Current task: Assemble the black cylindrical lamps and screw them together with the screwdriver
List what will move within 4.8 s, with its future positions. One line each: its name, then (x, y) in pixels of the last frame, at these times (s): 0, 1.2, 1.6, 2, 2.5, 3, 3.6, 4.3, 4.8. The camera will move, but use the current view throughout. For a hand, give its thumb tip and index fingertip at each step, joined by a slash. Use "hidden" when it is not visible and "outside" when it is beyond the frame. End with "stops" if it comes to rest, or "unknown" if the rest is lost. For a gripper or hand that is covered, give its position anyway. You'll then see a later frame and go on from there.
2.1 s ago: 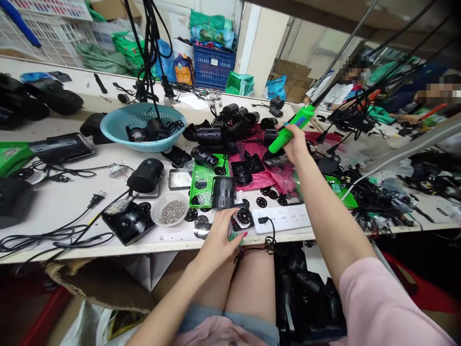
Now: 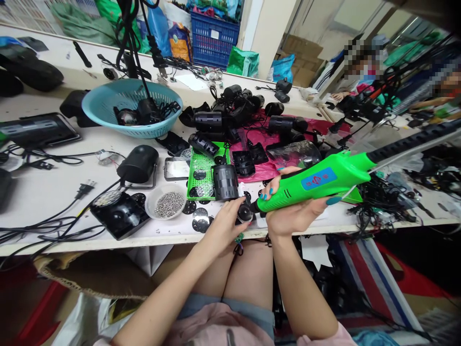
green electric screwdriver: (311, 184) (374, 231) (362, 230) (358, 218) (322, 146) (308, 111) stops
black perforated disc: (245, 212) (183, 204) (193, 201) (193, 201) (197, 199) (234, 233) (285, 247) (283, 248) (281, 236)
left hand: (248, 221)/(249, 200) (194, 200)/(193, 194) (200, 202)/(199, 195) (198, 200)/(199, 198) (196, 204)/(202, 200) (221, 238)/(230, 236) (248, 222)/(251, 199) (247, 230)/(248, 212) (249, 214)/(247, 200)
right hand: (344, 193)/(284, 177) (430, 260)/(334, 212) (412, 271)/(325, 220) (395, 261)/(327, 216) (309, 166)/(311, 149) (236, 246)/(237, 234) (288, 260)/(288, 250) (286, 263)/(285, 253) (286, 245)/(284, 238)

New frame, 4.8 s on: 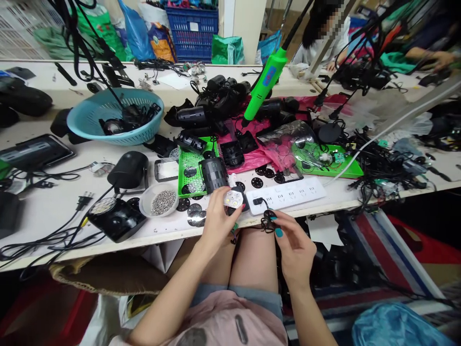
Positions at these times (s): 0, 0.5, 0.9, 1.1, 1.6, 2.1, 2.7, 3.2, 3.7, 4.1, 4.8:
green electric screwdriver: (264, 86) (264, 86) (264, 86) (264, 86) (264, 86) (264, 86) (264, 86) (287, 118) hidden (210, 173) (218, 170)
black perforated disc: (269, 221) (236, 202) (235, 201) (236, 202) (235, 203) (235, 203) (235, 203) stops
white motor assembly with wired circuit board: (233, 200) (235, 208) (234, 207) (234, 208) (234, 210) (234, 211) (235, 211) (237, 210) stops
left hand: (239, 204)/(234, 190) (236, 211)/(237, 196) (237, 212)/(232, 189) (238, 214)/(235, 190) (233, 213)/(237, 190) (232, 213)/(238, 192) (237, 212)/(240, 195) (241, 211)/(239, 196) (242, 212)/(241, 198) (242, 213)/(241, 197) (243, 212)/(241, 192)
right hand: (274, 229)/(271, 222) (238, 211)/(237, 204) (237, 211)/(236, 203) (238, 213)/(236, 204) (241, 214)/(237, 205) (240, 213)/(235, 204) (245, 214)/(235, 205) (280, 120)/(280, 118) (340, 188)/(267, 157) (306, 173)/(246, 162) (280, 170)/(234, 158)

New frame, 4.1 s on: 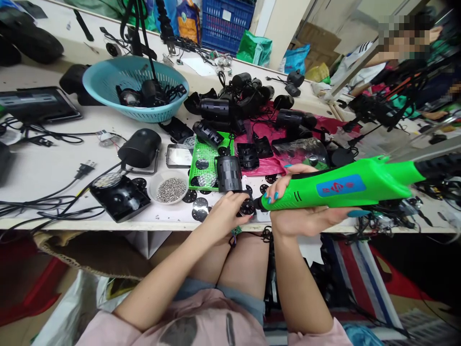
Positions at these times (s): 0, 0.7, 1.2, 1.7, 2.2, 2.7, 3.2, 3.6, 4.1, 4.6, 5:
green electric screwdriver: (333, 187) (314, 180) (307, 166) (293, 165) (341, 167) (362, 213) (334, 262) hidden (376, 260) (392, 216) (418, 233)
black perforated disc: (247, 207) (248, 206) (249, 207) (248, 206) (248, 206) (225, 227) (224, 255) (227, 257) (245, 266) (251, 269) (257, 268)
white motor assembly with wired circuit board: (245, 213) (246, 213) (247, 214) (245, 213) (246, 213) (225, 233) (223, 261) (225, 263) (242, 273) (249, 275) (256, 273)
left hand: (250, 217)/(252, 201) (250, 217)/(252, 196) (251, 217)/(253, 194) (251, 215)/(252, 196) (250, 215)/(253, 196) (232, 235)/(234, 219) (235, 266)/(231, 246) (234, 271)/(234, 253) (251, 283)/(251, 265) (260, 285)/(261, 270) (268, 282)/(268, 264)
right hand: (365, 199)/(291, 172) (333, 189)/(276, 164) (260, 183)/(276, 170) (263, 196)/(269, 181) (285, 178)/(303, 176) (323, 223)/(300, 192) (323, 243)/(294, 221) (316, 283)/(282, 238) (265, 245)/(287, 239) (286, 246)/(299, 226) (298, 228)/(320, 231)

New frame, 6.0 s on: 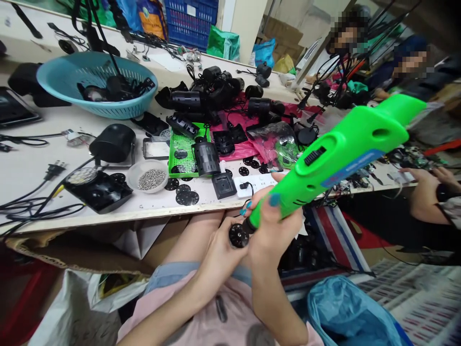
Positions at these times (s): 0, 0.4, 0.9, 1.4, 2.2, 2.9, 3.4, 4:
green electric screwdriver: (331, 161) (326, 165) (297, 157) (292, 158) (269, 99) stops
black perforated disc: (239, 235) (246, 249) (240, 242) (234, 237) (206, 204) (211, 211) (223, 200) (191, 218)
white motor assembly with wired circuit board: (238, 240) (245, 254) (239, 247) (233, 242) (205, 212) (210, 221) (223, 213) (193, 228)
black lamp housing half with lens: (99, 189) (99, 189) (99, 189) (99, 189) (99, 189) (99, 189) (88, 201) (189, 218)
left hand: (250, 243)/(247, 228) (255, 260)/(253, 244) (249, 251)/(248, 237) (244, 244)/(241, 230) (201, 219)/(210, 210) (167, 211)/(179, 205) (78, 201)/(80, 206) (183, 239)/(178, 204)
right hand: (269, 194)/(270, 185) (274, 213)/(273, 199) (249, 191)/(255, 200) (250, 184)/(260, 185) (228, 202)/(225, 188) (226, 219)/(223, 220) (225, 208)/(232, 209) (212, 221)/(212, 226)

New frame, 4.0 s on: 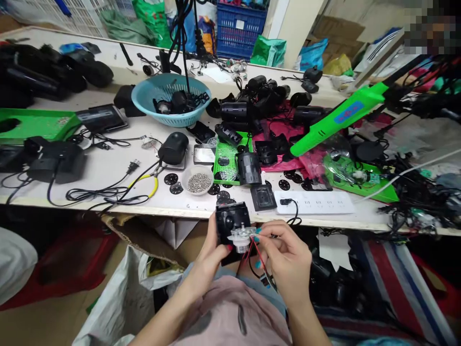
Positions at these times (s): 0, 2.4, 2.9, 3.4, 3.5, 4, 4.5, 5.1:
black lamp housing half with lens: (233, 225) (193, 223) (204, 225) (229, 228) (230, 226) (239, 227) (236, 227) (233, 227)
left hand: (228, 245)/(222, 208) (198, 238)/(204, 217) (199, 231)/(211, 215) (229, 246)/(220, 207) (230, 246)/(219, 207) (239, 241)/(236, 215) (238, 237)/(235, 219) (234, 236)/(229, 220)

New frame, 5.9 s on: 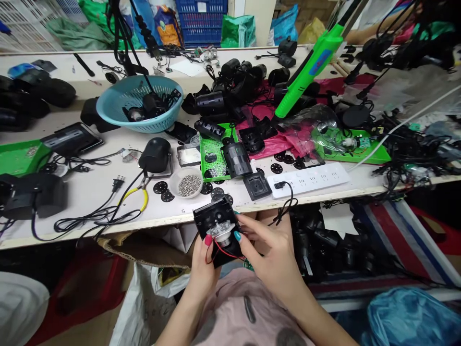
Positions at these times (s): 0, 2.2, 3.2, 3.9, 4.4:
white motor assembly with wired circuit board: (223, 233) (233, 214) (229, 220) (228, 220) (218, 212)
black lamp housing half with lens: (218, 228) (226, 206) (228, 216) (226, 216) (218, 212)
left hand: (206, 233)/(216, 223) (235, 213)/(221, 194) (229, 235)/(217, 205) (231, 227)/(222, 207) (223, 216)/(213, 203)
right hand: (241, 236)/(235, 217) (227, 234)/(226, 228) (233, 229)/(229, 234) (240, 218)/(237, 222) (242, 251)/(245, 244)

